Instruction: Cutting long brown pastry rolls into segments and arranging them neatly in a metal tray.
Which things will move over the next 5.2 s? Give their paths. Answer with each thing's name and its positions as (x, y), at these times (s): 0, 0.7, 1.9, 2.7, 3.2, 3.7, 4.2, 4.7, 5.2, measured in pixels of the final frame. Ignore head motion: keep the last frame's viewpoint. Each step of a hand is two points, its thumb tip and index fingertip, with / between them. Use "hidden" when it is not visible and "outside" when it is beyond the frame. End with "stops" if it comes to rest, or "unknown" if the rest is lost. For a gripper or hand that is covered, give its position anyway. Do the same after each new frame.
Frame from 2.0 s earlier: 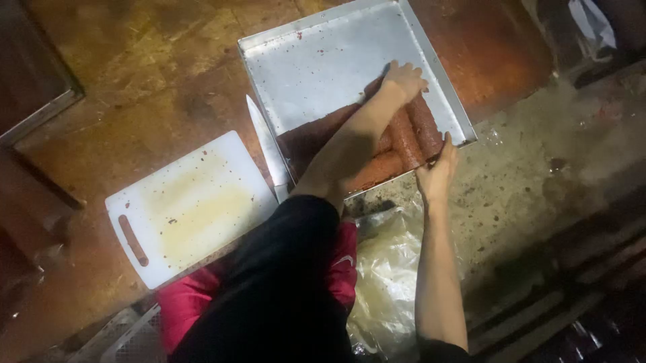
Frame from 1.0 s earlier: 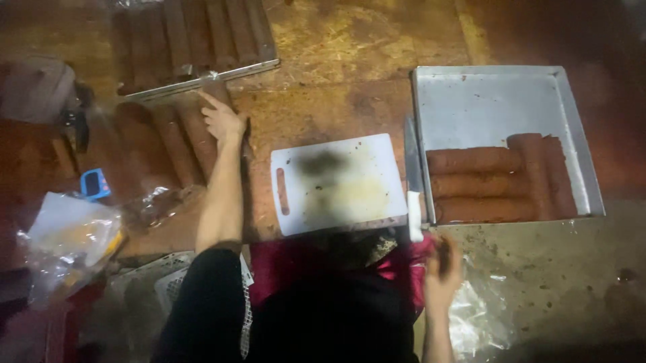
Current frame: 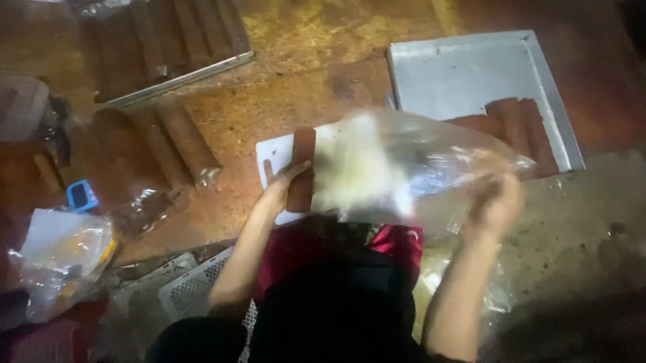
white-handled knife: (400, 154) (400, 154) (389, 165) (356, 140) (364, 177) (388, 189) (367, 189) (349, 149) (373, 224)
brown pastry roll: (301, 169) (348, 164) (339, 164) (339, 160) (346, 160) (334, 166) (333, 162) stops
clear plastic wrapper: (424, 166) (466, 280) (466, 280) hidden hidden hidden hidden hidden hidden
left hand: (305, 164)/(309, 168) (350, 180)/(343, 148) (363, 170)/(363, 157) (362, 170)/(362, 157) (360, 173)/(365, 166) (352, 177)/(352, 159) (353, 175)/(353, 162) (355, 173)/(353, 163) (350, 174)/(351, 158)
right hand: (505, 173)/(489, 158) (427, 321)/(444, 312) (390, 194)/(399, 185) (361, 164)/(361, 163) (378, 220)/(375, 235) (399, 221)/(396, 252) (384, 224)/(382, 229) (361, 176)/(356, 186) (391, 266)/(391, 289)

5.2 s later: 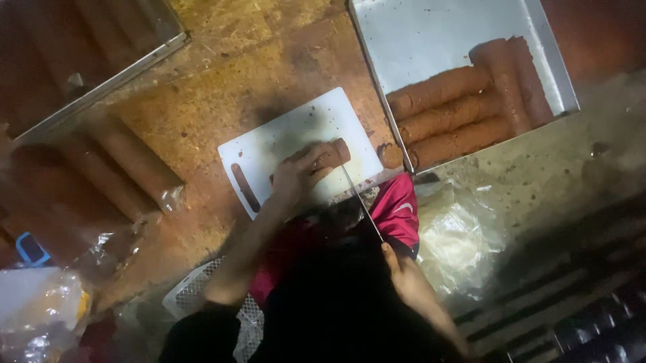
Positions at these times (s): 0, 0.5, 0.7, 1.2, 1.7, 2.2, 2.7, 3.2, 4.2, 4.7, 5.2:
white-handled knife: (363, 207) (339, 175) (315, 128) (358, 216) (315, 147) (357, 223) (336, 207) (328, 190) (300, 160) (341, 222) (297, 175)
left hand: (331, 168)/(328, 150) (327, 170)/(323, 152) (326, 167)/(324, 154) (318, 178)/(315, 158) (318, 174)/(315, 158) (313, 180)/(310, 159) (307, 179)/(303, 163) (308, 178)/(303, 163) (299, 185)/(296, 171) (284, 191)/(289, 172) (291, 191)/(288, 175)
right hand: (389, 249)/(392, 268) (362, 210)/(360, 214) (337, 168)/(334, 171) (383, 260)/(383, 277) (331, 179)/(329, 178) (387, 276)/(381, 263) (356, 241)/(357, 248) (349, 236)/(345, 225) (317, 191)/(317, 197) (369, 266)/(369, 270) (310, 204)/(311, 208)

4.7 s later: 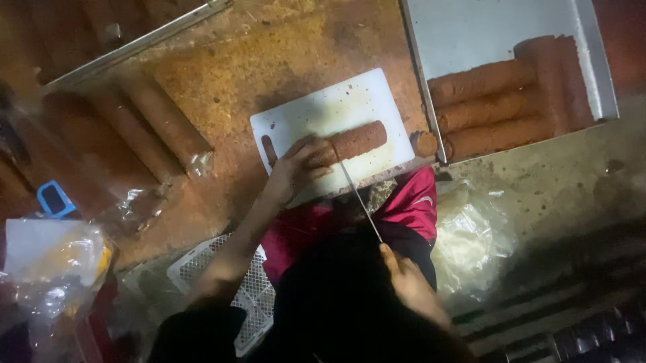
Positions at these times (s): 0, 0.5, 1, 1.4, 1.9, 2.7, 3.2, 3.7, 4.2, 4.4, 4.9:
white-handled knife: (363, 207) (327, 153) (351, 205) (339, 192) (311, 155) (362, 45) (345, 8) stops
brown pastry roll: (337, 147) (336, 146) (336, 149) (335, 149) (333, 147) (335, 145) (340, 147) (341, 145) (346, 144) (384, 126) (605, 77)
round pastry end slice: (425, 143) (425, 143) (425, 143) (425, 143) (425, 143) (422, 140) (420, 138) (391, 126) (380, 127) hidden hidden
left hand: (319, 165)/(325, 148) (322, 168)/(320, 151) (322, 168)/(317, 149) (314, 173)/(314, 163) (308, 170)/(307, 155) (339, 166)/(326, 134) (321, 178)/(308, 135) (316, 175)/(300, 140) (333, 172)/(323, 137) (364, 150)/(361, 116) (589, 38)/(627, 19)
right hand: (388, 252)/(386, 257) (342, 182)/(339, 187) (384, 260)/(372, 234) (368, 240)/(358, 222) (334, 202)/(327, 176) (394, 108)/(397, 77) (431, 163)/(416, 127) (394, 145)/(388, 113) (372, 152)/(372, 109) (404, 144)/(419, 98) (606, 115)/outside

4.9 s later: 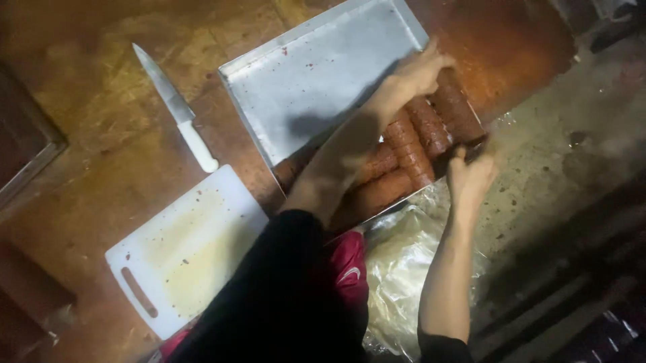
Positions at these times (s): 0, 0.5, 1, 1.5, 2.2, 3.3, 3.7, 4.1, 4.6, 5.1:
white-handled knife: (179, 111) (179, 111) (179, 111) (179, 111) (179, 111) (179, 111) (179, 111) (179, 111) (175, 103) (232, 202)
brown pastry roll: (30, 287) (30, 287) (16, 263) (74, 294) (171, 318) (178, 243) (185, 249) (191, 248) (193, 242) (202, 249)
clear plastic wrapper: (45, 306) (45, 306) (27, 265) (101, 308) (163, 342) (411, 296) (406, 318) (406, 318) hidden hidden
left hand: (432, 69)/(460, 41) (348, 88)/(344, 56) (68, 249)/(7, 257) (58, 292)/(43, 254) (179, 299)/(187, 268) (189, 269)/(167, 239) (209, 256)/(186, 226) (215, 249)/(196, 224) (217, 242)/(202, 225) (229, 248)/(207, 223)
right hand: (468, 147)/(511, 124) (446, 236)/(464, 224) (349, 275)/(348, 265) (169, 317)/(158, 291) (198, 330)/(152, 305) (463, 325)/(449, 319) (419, 338)/(407, 339) (305, 220)/(302, 213) (203, 134)/(214, 126) (240, 246)/(246, 238)

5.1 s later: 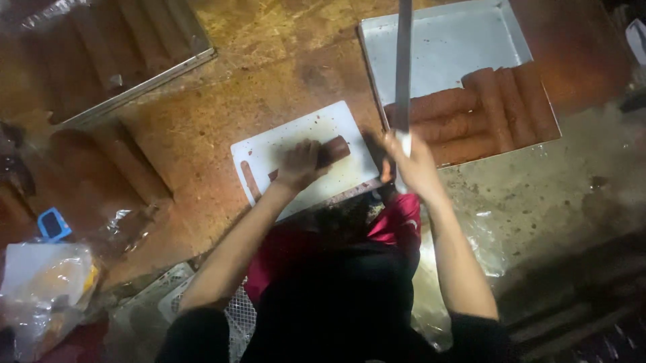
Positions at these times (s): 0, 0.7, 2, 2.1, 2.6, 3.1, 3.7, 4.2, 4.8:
white-handled knife: (403, 96) (344, 152) (364, 196) (358, 194) (327, 144) (355, 201) (337, 180) (344, 205) (341, 200)
left hand: (330, 168)/(317, 144) (340, 159)/(342, 148) (329, 163)/(326, 146) (329, 163)/(327, 146) (329, 158)/(328, 143) (325, 164)/(322, 148) (320, 165)/(317, 150) (320, 158)/(314, 144) (314, 165)/(310, 153)
right hand: (386, 139)/(383, 139) (361, 191)/(356, 177) (384, 235)/(381, 234) (377, 230)/(378, 234) (343, 170)/(342, 171) (380, 241)/(380, 249) (357, 215)/(357, 224) (359, 237)/(358, 242) (363, 238)/(365, 243)

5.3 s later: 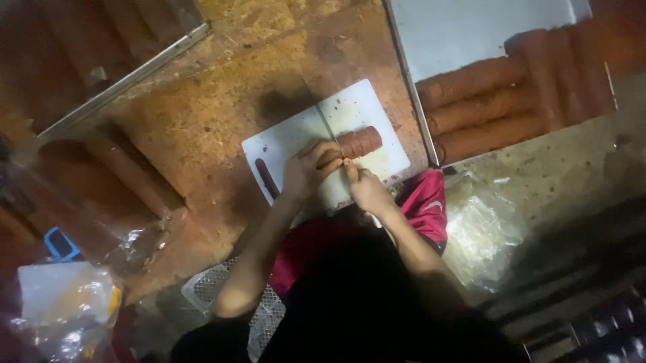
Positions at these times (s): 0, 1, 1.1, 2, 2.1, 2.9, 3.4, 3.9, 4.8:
white-handled knife: (332, 136) (360, 205) (345, 181) (356, 208) (350, 201) (351, 205) (347, 204) (307, 156) (340, 213)
left hand: (341, 162)/(334, 149) (330, 171)/(325, 156) (329, 171)/(324, 154) (319, 180)/(313, 160) (320, 179)/(315, 161) (318, 176)/(308, 158) (310, 186)/(307, 172) (312, 184)/(309, 170) (307, 189)/(299, 174)
right hand: (351, 168)/(349, 170) (383, 243)/(385, 247) (367, 217)/(368, 223) (386, 253)/(379, 233) (383, 248)/(378, 239) (375, 242)/(380, 258) (378, 246)/(377, 239) (330, 185)/(333, 194) (372, 255)/(374, 247)

